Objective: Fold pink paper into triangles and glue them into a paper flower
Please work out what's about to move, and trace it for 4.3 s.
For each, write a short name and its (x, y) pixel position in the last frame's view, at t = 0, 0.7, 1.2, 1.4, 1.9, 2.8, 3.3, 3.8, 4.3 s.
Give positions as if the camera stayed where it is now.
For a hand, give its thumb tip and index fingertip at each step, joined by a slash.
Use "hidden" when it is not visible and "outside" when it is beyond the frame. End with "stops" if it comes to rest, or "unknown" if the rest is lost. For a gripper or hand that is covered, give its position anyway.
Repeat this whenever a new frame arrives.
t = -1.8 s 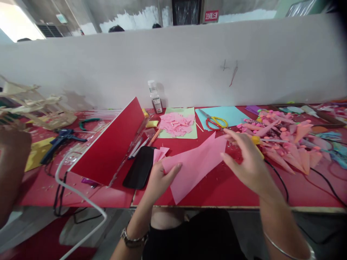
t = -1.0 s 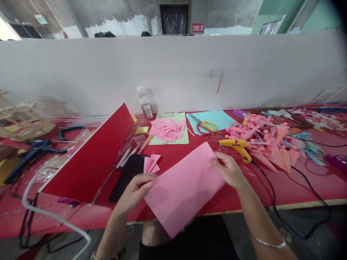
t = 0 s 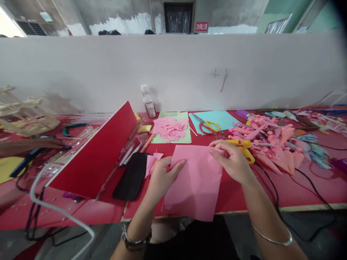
pink paper sheet: (194, 182) (184, 182) (186, 182) (190, 184) (194, 186) (196, 184) (196, 183) (198, 195) (194, 201)
left hand: (184, 162)/(178, 173) (172, 163)/(166, 174) (173, 164)/(166, 175) (176, 164)/(167, 175) (181, 165)/(178, 175) (178, 162)/(169, 175) (178, 162)/(171, 175) (196, 171)/(183, 187) (195, 169)/(184, 184)
right hand: (212, 151)/(213, 155) (229, 143)/(229, 157) (215, 154)/(212, 147) (226, 152)/(207, 146) (211, 159)/(208, 156) (213, 161)/(213, 161) (213, 162)/(212, 160) (215, 159)/(208, 164) (213, 161)/(210, 167)

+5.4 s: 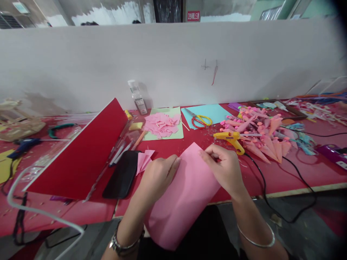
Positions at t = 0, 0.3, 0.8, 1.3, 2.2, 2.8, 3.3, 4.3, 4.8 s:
pink paper sheet: (183, 194) (183, 187) (176, 175) (180, 163) (180, 162) (180, 162) (181, 163) (181, 163) (186, 165)
left hand: (177, 161)/(173, 176) (173, 160)/(170, 171) (179, 147)/(177, 151) (181, 146)/(180, 146) (162, 184)/(166, 171) (160, 185)/(164, 172) (160, 184)/(165, 172) (185, 172)/(183, 179) (184, 171)/(182, 168)
right hand: (201, 152)/(209, 164) (202, 151)/(209, 163) (191, 160)/(186, 155) (185, 197)/(180, 175) (189, 207)/(181, 182) (192, 199)/(187, 180) (211, 197)/(213, 166) (192, 213)/(180, 180) (194, 189)/(188, 176)

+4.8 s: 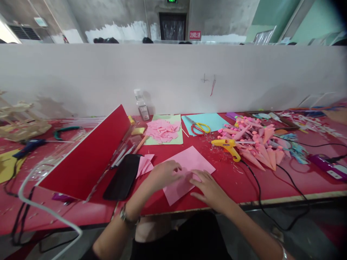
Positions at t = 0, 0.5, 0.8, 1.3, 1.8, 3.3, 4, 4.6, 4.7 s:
pink paper sheet: (185, 170) (187, 166) (186, 181) (184, 184) (186, 199) (179, 199) (183, 199) (191, 172) (189, 172)
left hand: (183, 175)/(181, 172) (180, 182)/(176, 188) (175, 181)/(173, 183) (164, 182)/(168, 181) (187, 173)/(181, 179) (174, 174)/(173, 179) (178, 173)/(175, 179) (163, 172)/(169, 167) (163, 172)/(166, 167)
right hand: (192, 194)/(187, 180) (186, 180)/(185, 181) (200, 169)/(199, 173) (210, 170)/(203, 165) (192, 176)/(198, 183) (209, 162)/(209, 167) (193, 176)/(197, 182) (214, 155)/(215, 161) (212, 157)/(213, 162)

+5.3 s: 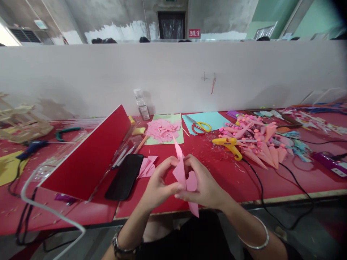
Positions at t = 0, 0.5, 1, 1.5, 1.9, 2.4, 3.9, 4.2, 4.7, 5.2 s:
pink paper sheet: (183, 176) (184, 176) (184, 182) (182, 166) (185, 165) (188, 170) (186, 175) (189, 170) (196, 168) (199, 167)
left hand: (185, 185)/(182, 169) (188, 195)/(181, 167) (183, 199)/(179, 167) (136, 157)/(136, 159) (162, 143)/(158, 125) (167, 130)/(163, 142) (130, 156)/(135, 148) (147, 177)/(144, 185) (130, 166)/(129, 167) (125, 166)/(124, 166)
right hand: (175, 195)/(181, 174) (177, 204)/(181, 177) (182, 194)/(181, 178) (213, 156)/(208, 155) (211, 158)/(210, 162) (226, 146)/(224, 154) (227, 151)/(226, 158) (226, 150)/(225, 157) (227, 151)/(226, 158) (229, 151)/(228, 155)

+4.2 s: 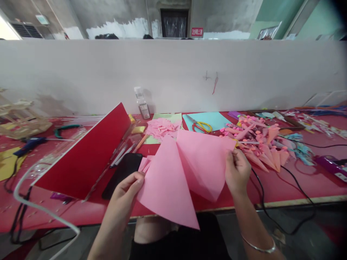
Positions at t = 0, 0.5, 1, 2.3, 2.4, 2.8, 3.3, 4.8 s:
pink paper sheet: (189, 172) (197, 170) (200, 168) (226, 161) (228, 162) (233, 161) (227, 169) (207, 171)
pink paper half-sheet: hidden hidden hidden (147, 182) (145, 181) (147, 190) (157, 182) (200, 125)
left hand: (145, 177)/(142, 186) (128, 166)/(128, 166) (124, 165)/(123, 165) (112, 170)/(111, 170) (111, 170)/(109, 171) (118, 172)/(116, 167) (130, 177)/(128, 186) (176, 157)/(184, 164)
right hand: (228, 152)/(226, 159) (228, 153)/(227, 160) (231, 153)/(229, 157) (256, 156)/(253, 160) (259, 156)/(256, 162) (265, 159)/(263, 171) (251, 164)/(245, 163) (224, 163)/(219, 161)

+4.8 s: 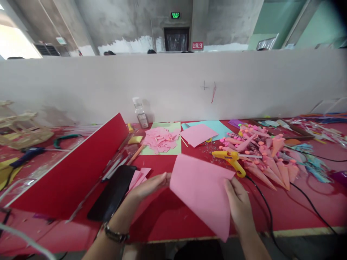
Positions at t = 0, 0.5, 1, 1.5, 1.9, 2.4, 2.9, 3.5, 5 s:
pink paper sheet: (203, 189) (188, 188) (174, 194) (178, 191) (181, 167) (181, 170) (182, 172) (179, 167) (169, 159)
left hand: (169, 174)/(178, 181) (162, 200)/(167, 195) (157, 183)/(171, 181) (171, 186)/(172, 193) (179, 169)/(181, 167) (183, 181)/(183, 187) (182, 180)/(183, 191) (177, 176)/(182, 178) (170, 165)/(172, 170)
right hand: (223, 181)/(217, 177) (225, 174)/(220, 166) (196, 218)/(180, 212) (190, 198)/(195, 165) (183, 163)/(183, 156) (185, 164)/(184, 160) (184, 166)/(184, 162) (186, 163)/(185, 169) (181, 168)/(190, 184)

